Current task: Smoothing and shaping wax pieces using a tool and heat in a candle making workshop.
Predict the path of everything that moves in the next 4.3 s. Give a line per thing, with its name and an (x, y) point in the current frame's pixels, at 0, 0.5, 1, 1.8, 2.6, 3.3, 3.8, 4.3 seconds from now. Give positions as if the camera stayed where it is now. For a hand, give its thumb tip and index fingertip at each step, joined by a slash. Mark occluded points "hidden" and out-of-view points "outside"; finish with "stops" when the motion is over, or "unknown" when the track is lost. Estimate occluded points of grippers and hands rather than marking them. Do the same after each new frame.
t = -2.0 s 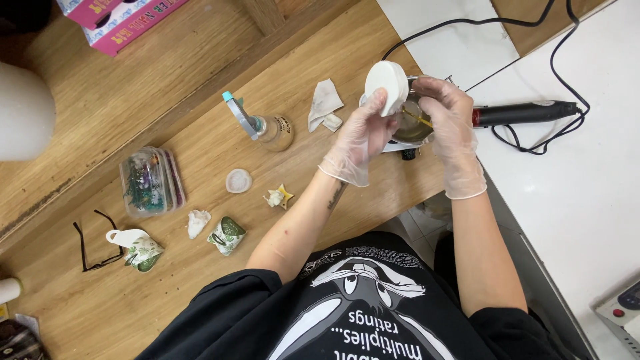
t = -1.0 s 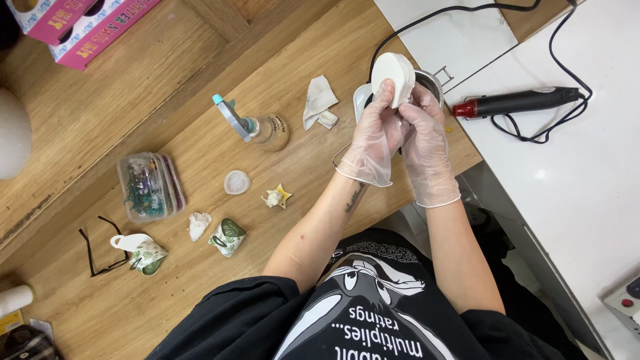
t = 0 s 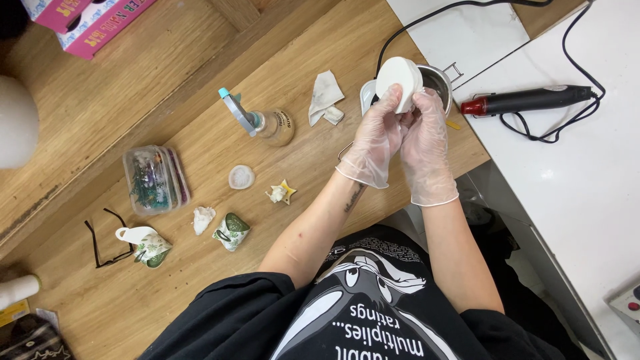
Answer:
white silicone shell mold, base half: (404, 86) (398, 95) (388, 97) (394, 97) (410, 102) (395, 93) (400, 91) (401, 90)
white silicone shell mold, top half: (395, 82) (392, 91) (379, 93) (385, 92) (402, 98) (385, 89) (391, 87) (395, 86)
left hand: (394, 89)/(404, 84) (390, 97)/(398, 94) (376, 97)/(383, 93) (378, 96)/(392, 93) (396, 103)/(410, 92) (379, 91)/(391, 86) (384, 94)/(403, 85) (390, 92)/(408, 91)
right hand: (421, 97)/(417, 89) (424, 88)/(410, 84) (414, 102)/(407, 90) (417, 102)/(418, 85) (435, 83)/(422, 76) (410, 105)/(406, 92) (414, 105)/(416, 101) (422, 100)/(426, 104)

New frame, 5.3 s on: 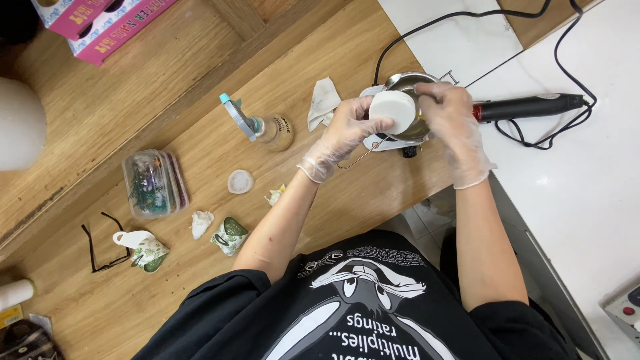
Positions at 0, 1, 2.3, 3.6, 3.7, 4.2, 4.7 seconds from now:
white silicone shell mold, base half: (393, 110) (404, 110) (416, 122) (402, 131) (399, 133) (377, 137) (374, 139)
white silicone shell mold, top half: (392, 113) (404, 110) (417, 122) (402, 128) (399, 130) (376, 134) (372, 136)
left hand: (392, 123)/(394, 110) (383, 123)/(397, 104) (396, 130)/(413, 115) (401, 136)/(403, 130) (399, 139)/(401, 132) (377, 141)/(384, 134) (373, 142)/(379, 136)
right hand: (423, 98)/(416, 90) (440, 107)/(420, 97) (427, 97)/(416, 96) (395, 111)/(396, 113) (393, 114)/(395, 117) (385, 114)/(389, 132) (378, 133)/(370, 140)

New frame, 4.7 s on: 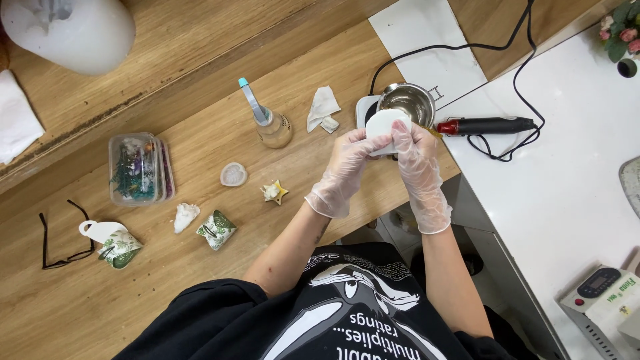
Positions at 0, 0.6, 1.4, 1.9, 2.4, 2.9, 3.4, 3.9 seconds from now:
white silicone shell mold, base half: (387, 133) (388, 143) (379, 139) (379, 137) (373, 142) (382, 144) (387, 138) (388, 137)
white silicone shell mold, top half: (386, 130) (388, 140) (381, 136) (381, 134) (374, 138) (403, 133) (455, 123) (456, 122)
left hand: (384, 136)/(387, 134) (382, 123)/(394, 129) (371, 122)/(382, 127) (367, 121)/(382, 127) (331, 115)/(385, 115) (346, 121)/(393, 120) (344, 116)/(396, 116) (348, 116)/(398, 115)
right hand: (397, 123)/(384, 133) (392, 134)/(384, 133) (375, 148)/(376, 153) (372, 148)/(369, 150) (375, 152)/(410, 149) (396, 142)/(404, 108) (495, 113)/(455, 99) (495, 117)/(453, 97)

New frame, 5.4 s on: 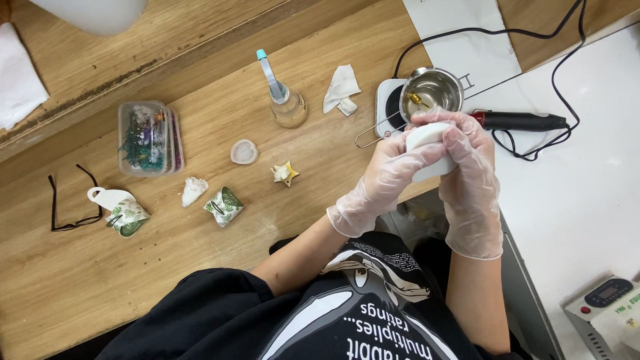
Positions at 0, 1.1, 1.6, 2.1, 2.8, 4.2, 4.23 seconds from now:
white silicone shell mold, base half: (428, 152) (416, 147) (410, 138) (410, 134) (394, 136) stops
white silicone shell mold, top half: (430, 149) (418, 144) (412, 136) (412, 131) (412, 133) (466, 133) (466, 133)
left hand: (435, 149)/(446, 138) (408, 124)/(427, 125) (399, 114)/(421, 116) (397, 114)/(416, 115) (374, 107)/(416, 117) (371, 112)/(407, 113) (370, 112)/(406, 113)
right hand: (450, 130)/(434, 117) (430, 137)/(429, 117) (403, 151)/(426, 107) (396, 150)/(429, 106) (397, 146)/(424, 101) (473, 129)/(482, 109) (473, 128)/(482, 108)

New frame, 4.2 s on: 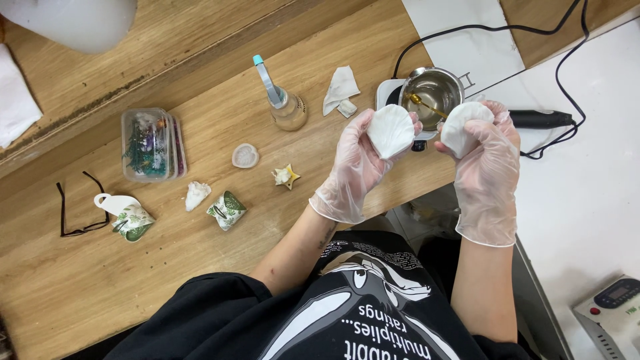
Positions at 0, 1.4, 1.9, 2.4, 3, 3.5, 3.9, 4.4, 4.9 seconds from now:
white silicone shell mold, base half: (391, 131) (368, 127) stops
white silicone shell mold, top half: (465, 128) (452, 109) (450, 105) (450, 110) (454, 114) (458, 106) (456, 110) (446, 100) (457, 112)
left hand: (368, 109)/(404, 109) (345, 111)/(377, 106) stops
right hand: (472, 124)/(482, 102) (455, 98)/(459, 82) (467, 101)/(458, 83) (468, 91)/(455, 87) (455, 93)/(460, 92) (452, 103)/(456, 87) (463, 78)/(460, 90) (460, 100)/(457, 84) (469, 91)/(465, 94)

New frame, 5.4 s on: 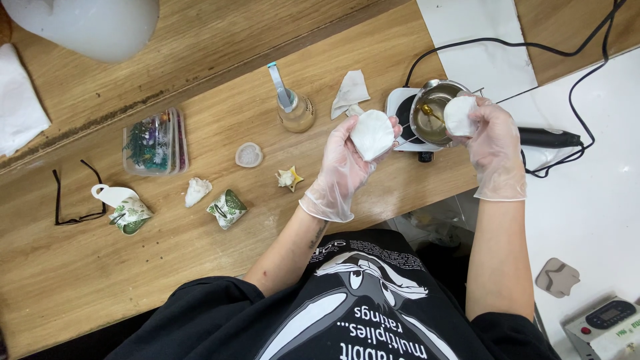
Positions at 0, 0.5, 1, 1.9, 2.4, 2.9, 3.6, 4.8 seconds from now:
white silicone shell mold, base half: (372, 135) (363, 137) (347, 165) (346, 177) (353, 177) (362, 156) (244, 190) (87, 294)
white silicone shell mold, top half: (461, 116) (456, 126) (464, 128) (366, 196) (362, 189) (358, 184) stops
left hand: (352, 117)/(384, 114) (342, 121)/(370, 114) (324, 154)/(351, 143) (314, 163)/(354, 154) (319, 160)/(362, 152) (328, 137)/(370, 132) (208, 193)/(238, 168) (57, 300)/(77, 276)
right hand: (476, 110)/(463, 97) (481, 104)/(459, 103) (478, 110)/(471, 103) (365, 187)/(358, 175) (355, 192)/(361, 182) (479, 132)/(440, 89) (330, 295)/(336, 291) (265, 249)/(268, 231)

